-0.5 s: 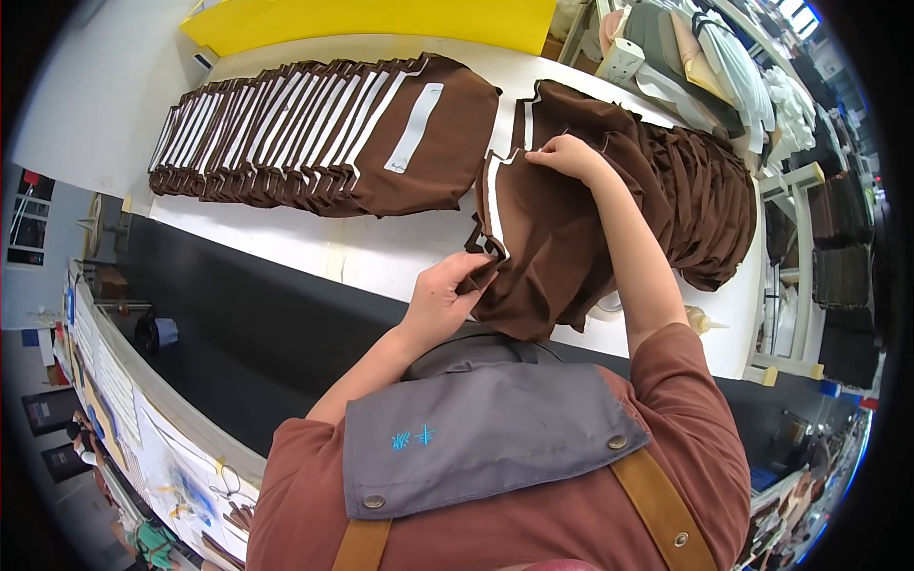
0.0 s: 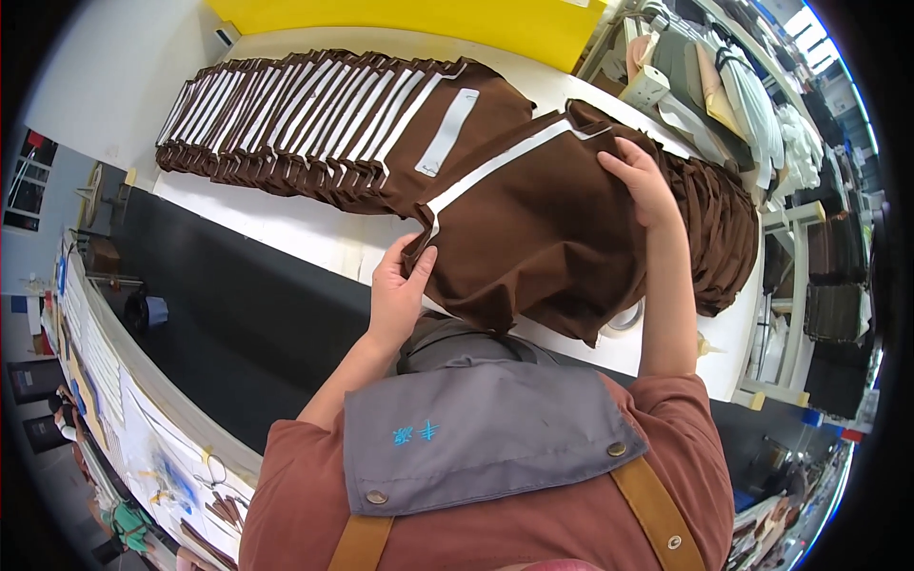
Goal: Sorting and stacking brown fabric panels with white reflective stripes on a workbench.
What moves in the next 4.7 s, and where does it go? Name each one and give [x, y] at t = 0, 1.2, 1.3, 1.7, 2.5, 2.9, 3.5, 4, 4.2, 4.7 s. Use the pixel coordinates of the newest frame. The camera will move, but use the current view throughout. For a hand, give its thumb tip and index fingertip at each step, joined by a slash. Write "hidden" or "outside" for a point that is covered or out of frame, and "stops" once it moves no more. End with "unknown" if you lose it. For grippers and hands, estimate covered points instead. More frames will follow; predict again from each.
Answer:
brown fabric panel with white edge stripe: [531, 228] [459, 148] [463, 148] [456, 148] [456, 141] [462, 149] [470, 144] stops
brown fabric panel with white edge stripe and grey strip: hidden [558, 253] [558, 253] [558, 253] [558, 253] [558, 253] [558, 253] [579, 242] [594, 236] [602, 225]
left hand: [435, 252]/[431, 234] [416, 207]/[412, 189] [419, 207]/[413, 186] [417, 215]/[397, 183] [421, 214]/[409, 184] [410, 213]/[423, 183] [421, 218]/[430, 191] [517, 282]/[505, 285] [517, 283]/[510, 284] [512, 270]/[511, 273]
right hand: [601, 153]/[592, 141] [494, 88]/[503, 78] [496, 86]/[503, 77] [489, 85]/[495, 79] [484, 76]/[490, 71] [480, 81]/[487, 77] [581, 92]/[591, 88] [623, 179]/[630, 176] [654, 173]/[652, 162] [679, 168]/[671, 151]

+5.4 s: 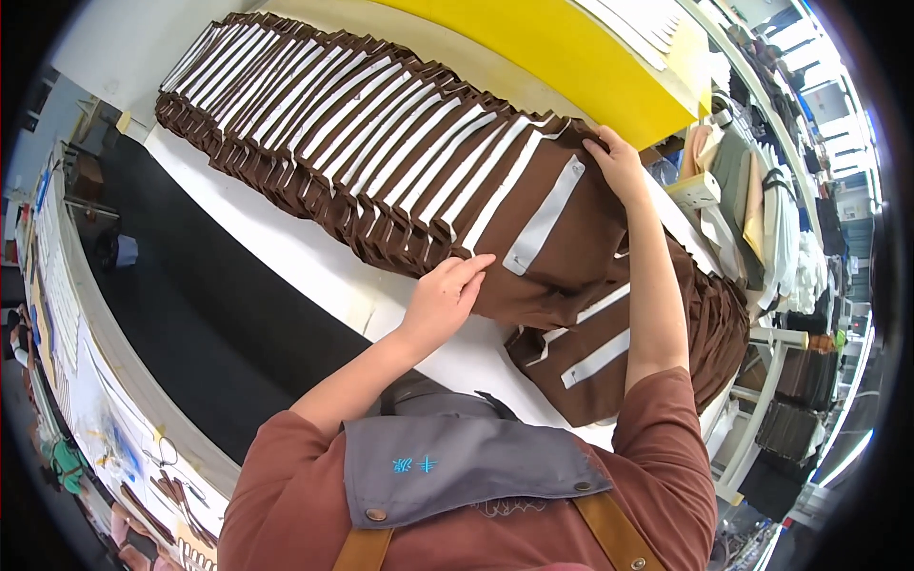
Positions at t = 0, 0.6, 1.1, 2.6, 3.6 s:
brown fabric panel with white edge stripe and grey strip: [551, 224] [533, 215] [537, 217] [531, 219] [508, 231]
left hand: [478, 278]/[491, 253] [467, 257]/[469, 240] [470, 263]/[473, 246] [460, 274]/[457, 253] [444, 272]/[440, 253]
right hand: [588, 142]/[594, 132] [568, 145]/[574, 138] [568, 150]/[575, 141] [571, 151]/[582, 146] [496, 188]/[517, 144]

